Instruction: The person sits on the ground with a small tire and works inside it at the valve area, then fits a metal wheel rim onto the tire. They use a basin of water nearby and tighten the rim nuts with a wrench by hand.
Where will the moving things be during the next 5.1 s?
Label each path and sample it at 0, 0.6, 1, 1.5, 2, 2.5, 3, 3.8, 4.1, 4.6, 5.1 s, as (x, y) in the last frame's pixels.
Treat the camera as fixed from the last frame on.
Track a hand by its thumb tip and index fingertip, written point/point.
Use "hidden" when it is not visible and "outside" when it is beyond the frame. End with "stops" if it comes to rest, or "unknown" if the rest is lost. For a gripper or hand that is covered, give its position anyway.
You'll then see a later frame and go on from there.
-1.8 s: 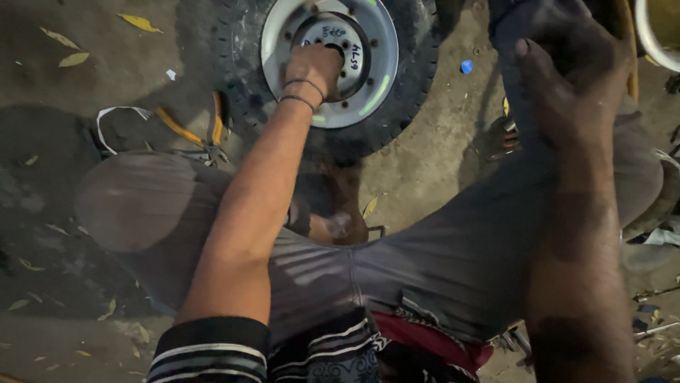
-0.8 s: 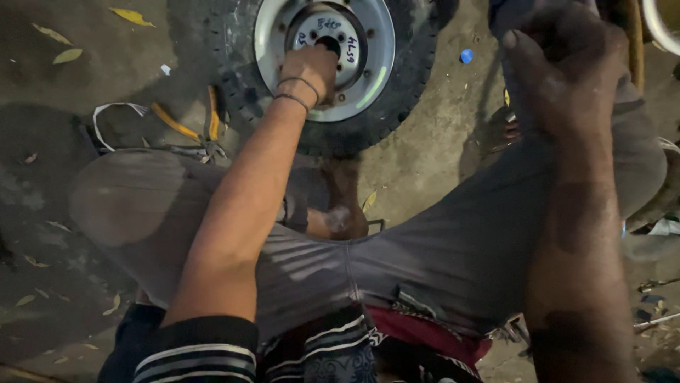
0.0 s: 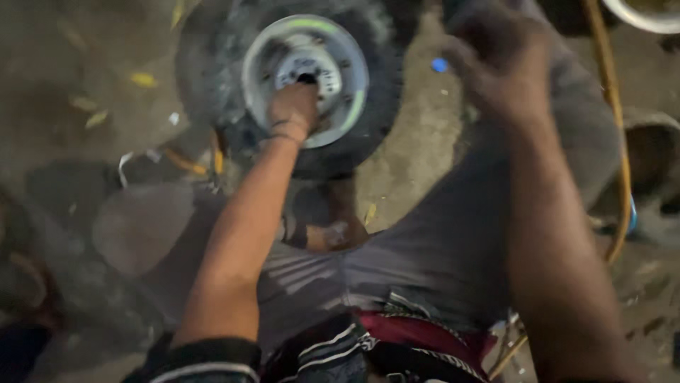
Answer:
small tire with silver metal rim: (306, 81) (272, 75) (269, 79) (274, 87) stops
metal T-handle socket wrench: hidden (504, 54) (504, 54) (516, 54) (547, 51) stops
left hand: (317, 106)/(310, 99) (299, 120)/(289, 105) (295, 109)/(284, 99) (295, 107)/(292, 96) (288, 110)/(283, 102) (293, 105)/(284, 97) (294, 106)/(283, 98) (293, 104)/(281, 97) (294, 103)/(289, 96) (291, 101)/(283, 98) (290, 101)/(283, 97)
right hand: (441, 42)/(448, 33) (490, 151)/(491, 155) (462, 85)/(472, 79) (503, 43)/(515, 31) (486, 20)/(494, 17) (470, 47)/(480, 48) (473, 24)/(487, 24) (467, 48)/(477, 43) (497, 45)/(495, 43) (478, 54)/(480, 51) (481, 47)/(484, 46)

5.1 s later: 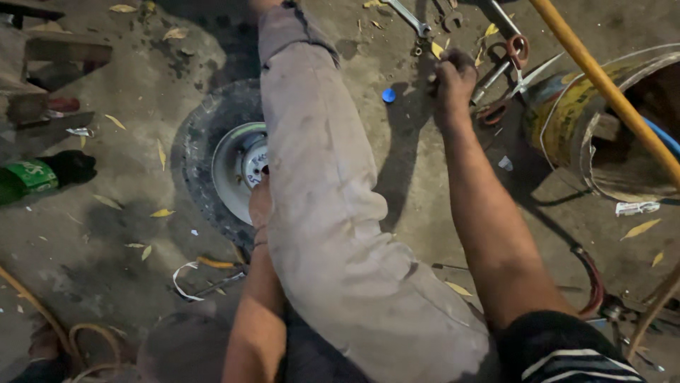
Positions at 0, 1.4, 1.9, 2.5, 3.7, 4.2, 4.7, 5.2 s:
small tire with silver metal rim: (259, 173) (257, 174) (258, 176) (259, 176) (280, 150) (269, 151) (281, 150) (278, 152)
handful of small metal nuts: (418, 50) hidden hidden hidden hidden hidden (314, 160) (309, 164)
left hand: (281, 176)/(275, 173) (280, 180)/(277, 173) (280, 182)/(279, 178) (286, 185)/(282, 180) (288, 159)/(300, 160) (291, 165)/(285, 158) (280, 153)/(292, 154) (294, 167)/(292, 155)
right hand: (432, 52)/(435, 47) (444, 27)/(461, 16) (436, 11)/(446, 14) (429, 48)/(443, 42) (346, 83)/(343, 69) (192, 136)/(194, 120) (312, 162)/(308, 155) (314, 172)/(311, 168)

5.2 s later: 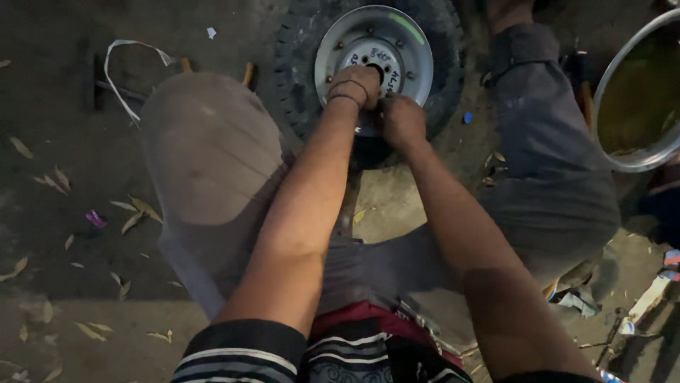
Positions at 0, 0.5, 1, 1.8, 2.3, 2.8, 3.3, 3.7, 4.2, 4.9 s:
small tire with silver metal rim: (374, 70) (372, 71) (370, 73) (373, 72) (372, 72) (362, 72) (361, 68) (360, 66) (357, 70) (341, 68)
handful of small metal nuts: (385, 104) (406, 98) (398, 97) hidden hidden hidden hidden hidden hidden hidden
left hand: (374, 94)/(376, 84) (376, 84)/(374, 84) (375, 94)/(374, 86) (404, 75)/(376, 87) (403, 75)/(377, 85) (390, 79)/(378, 77) (393, 75)/(377, 75) (390, 83)/(376, 78) (371, 107)/(358, 90) (352, 89)/(344, 90)
right hand: (379, 113)/(378, 109) (412, 82)/(404, 79) (391, 101)/(387, 90) (382, 116)/(384, 110) (381, 116)/(379, 110) (372, 112)/(375, 110) (374, 107)/(375, 106) (377, 99)/(377, 87) outside/(672, 117) (485, 112)/(492, 110)

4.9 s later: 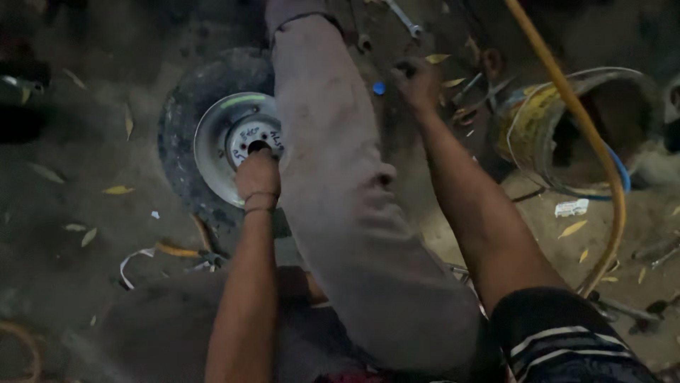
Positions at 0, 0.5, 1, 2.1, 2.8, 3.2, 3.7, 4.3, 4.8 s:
small tire with silver metal rim: (251, 150) (263, 144) stops
left hand: (272, 157)/(270, 159) (288, 159)/(279, 152) (282, 151)/(279, 148) (284, 142)/(277, 144) (297, 146)/(279, 147) (279, 150)/(274, 145) stops
right hand: (390, 66)/(395, 57) (405, 52)/(400, 50) (475, 52)/(496, 55) (310, 116)/(302, 106) (310, 112)/(310, 111) (303, 144)/(299, 140) stops

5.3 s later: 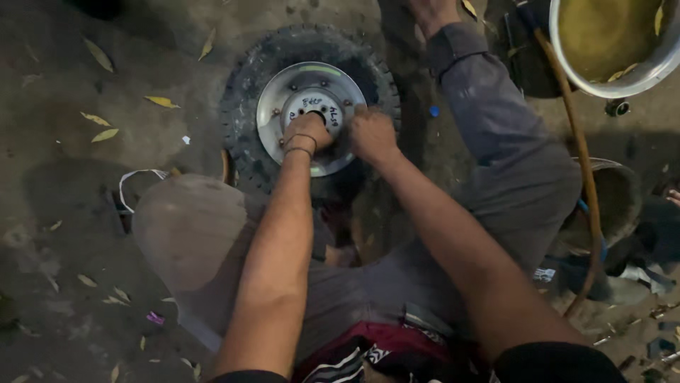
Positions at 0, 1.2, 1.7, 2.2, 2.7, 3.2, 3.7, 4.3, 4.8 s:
small tire with silver metal rim: (312, 118) (303, 117) (306, 113) (290, 116) (291, 122) (301, 110) (303, 113) (304, 117) (306, 121)
left hand: (328, 132)/(321, 127) (325, 128)/(317, 137) (327, 128)/(320, 121) (319, 130)/(308, 122) (320, 129)/(314, 118) (335, 130)/(320, 122) (335, 138)/(325, 122) (328, 134)/(318, 125) (326, 134)/(319, 129)
right hand: (348, 129)/(351, 125) (339, 172)/(346, 159) (352, 167)/(354, 152) (548, 117)/(542, 106) (455, 95)/(471, 94) (563, 156)/(565, 147) (438, 139)/(448, 135) (344, 130)/(349, 126) (349, 130)/(346, 125)

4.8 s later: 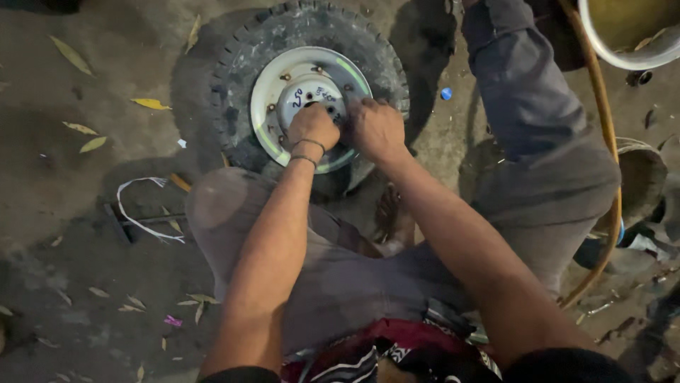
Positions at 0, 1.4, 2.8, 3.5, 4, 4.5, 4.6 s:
small tire with silver metal rim: (311, 110) (311, 111) (312, 111) (309, 112) (310, 112) (301, 114) (296, 117)
left hand: (334, 122)/(325, 117) (343, 107)/(326, 112) (338, 109)/(325, 112) (340, 108)/(323, 112) (342, 107)/(324, 111) (341, 117)/(319, 121) (332, 125)/(313, 122)
right hand: (359, 118)/(356, 112) (360, 126)/(355, 116) (360, 129)/(357, 121) (357, 127)/(354, 116) (353, 126)/(352, 115) (600, 55)/(607, 55) (542, 74)/(551, 69)

